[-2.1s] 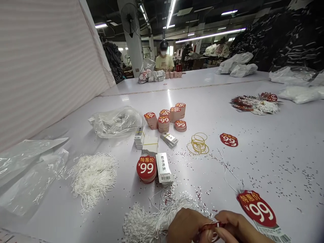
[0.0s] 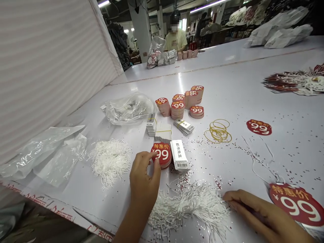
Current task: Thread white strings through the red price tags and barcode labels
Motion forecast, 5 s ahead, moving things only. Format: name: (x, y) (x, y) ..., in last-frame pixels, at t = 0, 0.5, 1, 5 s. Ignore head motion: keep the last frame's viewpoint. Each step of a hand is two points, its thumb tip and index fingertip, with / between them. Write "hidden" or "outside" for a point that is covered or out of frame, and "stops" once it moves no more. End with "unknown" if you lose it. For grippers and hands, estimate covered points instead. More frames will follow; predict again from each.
red round 99 price tag: (161, 153) (161, 153) (161, 153) (303, 201)
white barcode label: (179, 154) (179, 154) (179, 154) outside
left hand: (154, 159)/(158, 155) (162, 206)/(170, 200) (154, 154)/(149, 146) (305, 204)/(268, 178)

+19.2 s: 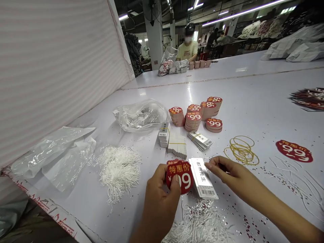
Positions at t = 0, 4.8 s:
red round 99 price tag: (180, 178) outside
right hand: (206, 161)/(212, 171) (256, 221)/(265, 240)

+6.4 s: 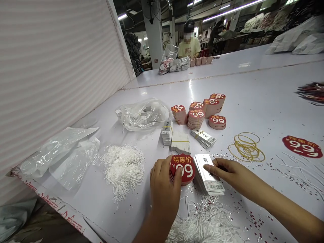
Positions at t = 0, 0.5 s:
left hand: (175, 167)/(174, 158) (178, 163)/(180, 166)
right hand: (202, 164)/(218, 174) (207, 164)/(226, 175)

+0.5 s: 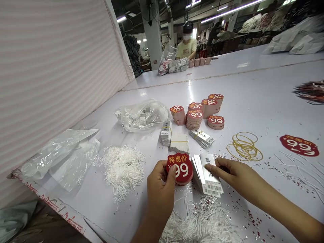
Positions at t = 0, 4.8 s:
left hand: (176, 163)/(179, 166) (185, 190)/(192, 191)
right hand: (205, 164)/(224, 175) (229, 211)/(235, 226)

